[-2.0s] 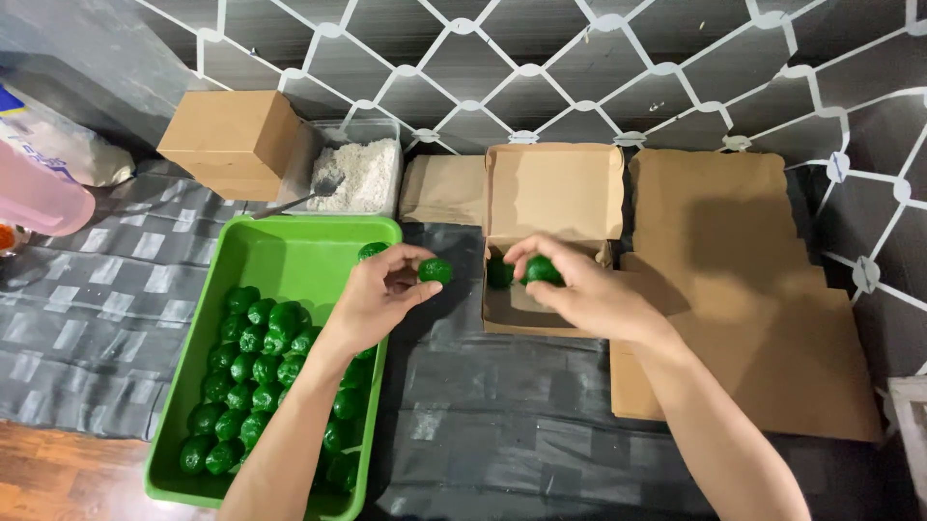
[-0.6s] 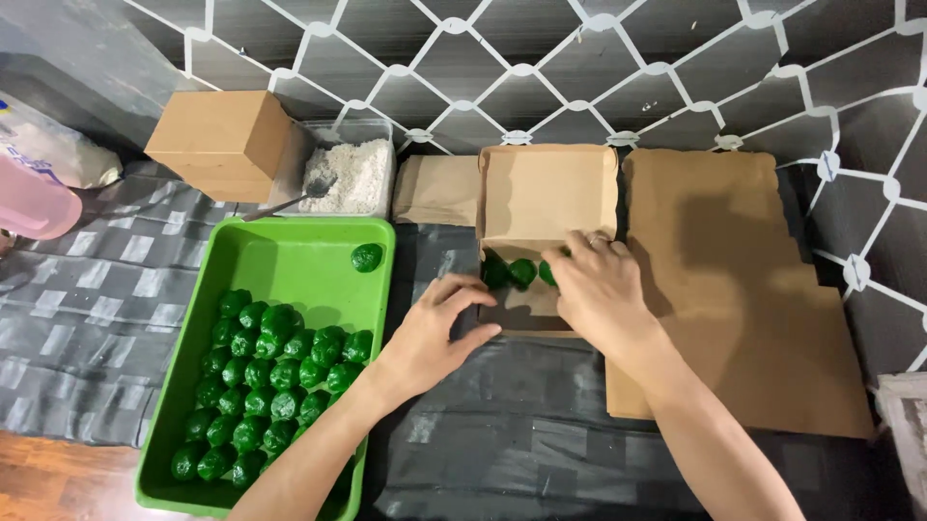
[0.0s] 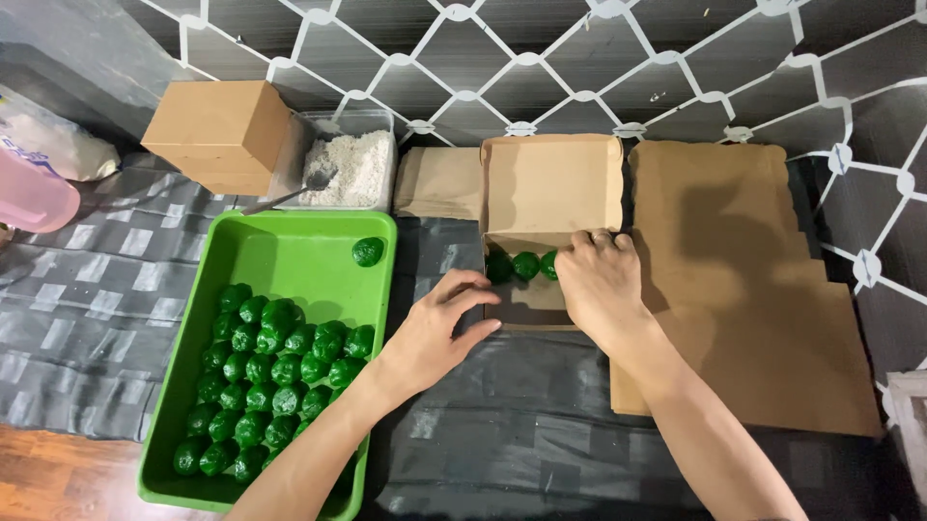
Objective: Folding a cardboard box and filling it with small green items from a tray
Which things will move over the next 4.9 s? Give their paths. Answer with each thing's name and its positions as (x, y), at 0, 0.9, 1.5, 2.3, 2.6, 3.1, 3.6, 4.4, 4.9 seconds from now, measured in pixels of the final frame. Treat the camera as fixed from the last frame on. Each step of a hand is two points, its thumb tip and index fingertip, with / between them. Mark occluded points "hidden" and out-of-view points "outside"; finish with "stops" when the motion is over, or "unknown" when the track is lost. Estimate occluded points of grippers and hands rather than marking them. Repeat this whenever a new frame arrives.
glossy green ball: hidden (629, 237) (571, 260) (578, 265) (580, 267) stops
glossy green ball: (280, 316) (280, 316) (280, 316) (280, 316) (280, 316) (280, 316) (280, 316) (326, 291) (358, 274)
left hand: (495, 320)/(496, 302) (491, 320)/(488, 301) (489, 317)/(487, 304) (488, 319)/(486, 305) (488, 315)/(482, 308) (484, 312)/(479, 312) (413, 262)/(404, 246) (294, 308)/(268, 305) (360, 264)/(362, 254)
right hand: (581, 278)/(574, 270) (611, 256)/(607, 235) (573, 284)/(551, 257) (597, 290)/(579, 269) (603, 274)/(592, 269) (582, 299)/(578, 291) (585, 298)/(570, 274) (698, 315)/(687, 235) (648, 323)/(627, 248)

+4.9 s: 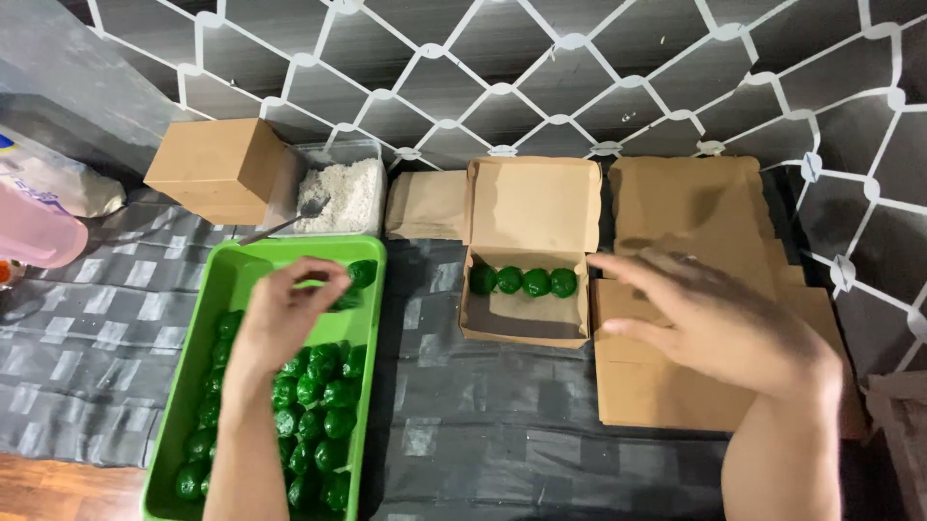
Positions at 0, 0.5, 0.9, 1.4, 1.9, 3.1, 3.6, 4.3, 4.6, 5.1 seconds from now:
glossy green ball: (343, 295) (454, 308) (476, 311) (500, 302) (485, 302) (478, 307) stops
glossy green ball: hidden (270, 334) (270, 334) (270, 334) (270, 334) (270, 334) (270, 334) (295, 301) (305, 288) (450, 305)
left hand: (346, 286)/(348, 275) (443, 301)/(454, 290) (467, 314)/(464, 303) (464, 326)/(461, 310) (461, 328)/(456, 309) (463, 327)/(457, 310) (415, 307)/(418, 293) (261, 333)/(277, 338) (323, 290)/(309, 282) (450, 315)/(446, 293)
right hand: (614, 332)/(593, 261) (481, 343)/(458, 283) (473, 335)/(468, 302) (504, 313)/(487, 290) (487, 312)/(480, 298) (508, 291)/(506, 291) (506, 289)/(499, 293) (583, 243)/(581, 242) (572, 251)/(568, 241) (467, 332)/(444, 287)

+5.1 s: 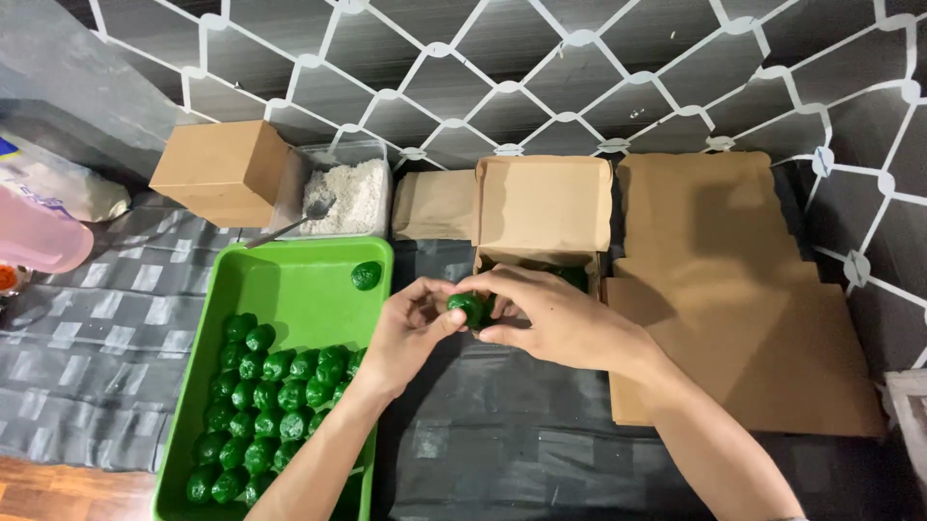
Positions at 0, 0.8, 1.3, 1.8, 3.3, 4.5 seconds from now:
glossy green ball: (465, 308) (522, 304) stops
glossy green ball: (240, 327) (240, 327) (240, 327) (240, 327) hidden (507, 296)
left hand: (462, 318)/(458, 295) (474, 328)/(477, 308) (473, 328)/(477, 312) (475, 327)/(476, 312) (258, 318)/(248, 307) (477, 337)/(474, 307)
right hand: (482, 335)/(457, 290) (526, 306)/(515, 292) (523, 318)/(521, 301) (518, 311)/(514, 291) (603, 251)/(591, 230) (514, 310)/(505, 291)

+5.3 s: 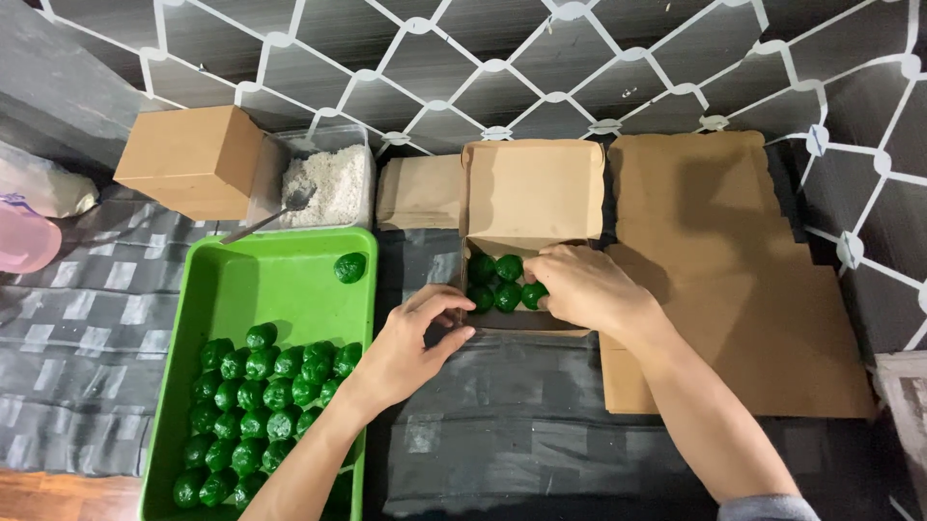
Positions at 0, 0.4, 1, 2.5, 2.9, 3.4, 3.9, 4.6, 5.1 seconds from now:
glossy green ball: (261, 336) (261, 336) (261, 336) (286, 303) (446, 305) (492, 298) (559, 293) (556, 298) (565, 296)
left hand: (464, 333)/(473, 310) (465, 332)/(474, 310) (465, 333)/(474, 313) (303, 311)/(288, 299) (461, 330)/(439, 290) (491, 336)/(474, 290) (474, 329)/(484, 310) (479, 330)/(487, 319) (493, 337)/(493, 325)
right hand: (545, 300)/(537, 283) (543, 309)/(543, 293) (510, 300)/(534, 282) (607, 296)/(587, 237) (531, 340)/(491, 290) (491, 317)/(473, 297) (570, 298)/(555, 289) (577, 296)/(575, 297) (566, 246)/(566, 249)

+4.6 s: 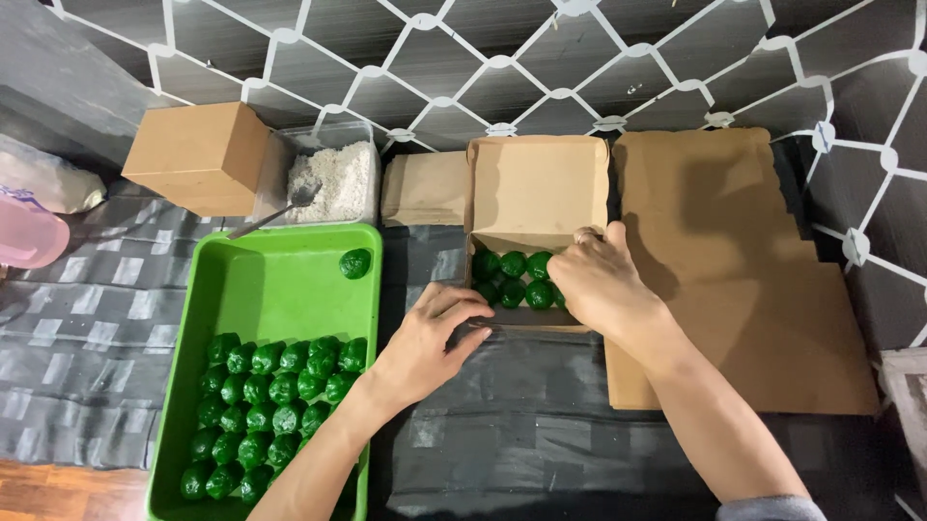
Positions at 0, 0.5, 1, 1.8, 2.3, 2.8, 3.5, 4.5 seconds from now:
glossy green ball: (561, 295) (581, 296) stops
left hand: (484, 327)/(492, 315) (498, 333)/(498, 321) (587, 354)/(551, 321) (585, 359)/(555, 318) (587, 361)/(554, 323) (583, 361)/(554, 325) (579, 358)/(551, 328) (587, 367)/(552, 311)
right hand: (581, 293)/(580, 295) (572, 243)/(571, 246) (585, 183)/(599, 201) (554, 226)/(567, 223) (556, 250)/(562, 211) (552, 245)/(556, 210) (549, 224)/(574, 204) (562, 226)/(573, 195)

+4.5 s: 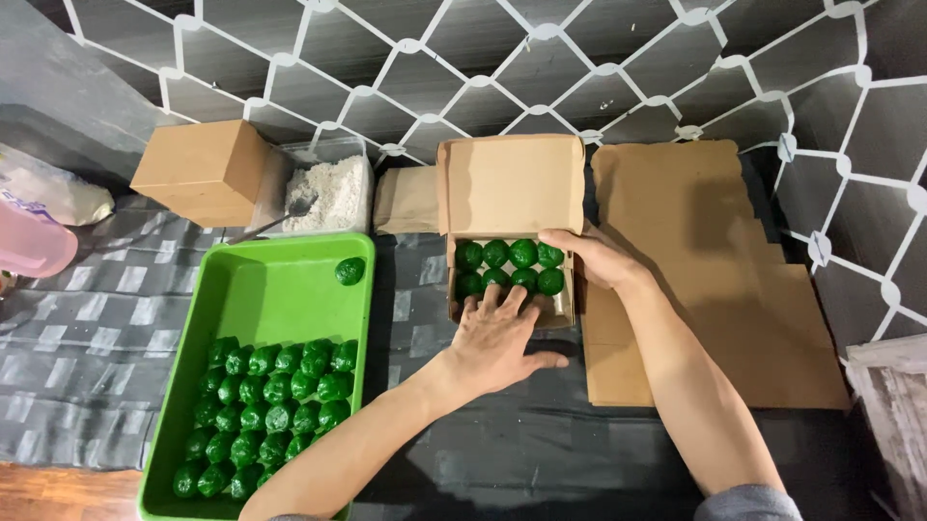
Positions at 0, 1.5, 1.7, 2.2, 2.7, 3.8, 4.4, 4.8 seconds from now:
metal spoon: (277, 221) (277, 221) (277, 221) (277, 221) (277, 221) (296, 196) (311, 184) (322, 175)
left hand: (564, 363)/(533, 311) (573, 371)/(551, 305) (569, 375)/(544, 306) (562, 355)/(542, 307) (561, 331)/(545, 290) (274, 211)/(270, 208) (321, 199)/(330, 197) (306, 201)/(322, 196)
right hand: (538, 229)/(551, 203) (500, 216)/(529, 212) (494, 211)/(536, 212) (499, 216)/(524, 214) (498, 215)/(525, 214) (508, 213)/(530, 213) (514, 214)/(536, 216) (512, 208)/(540, 209)

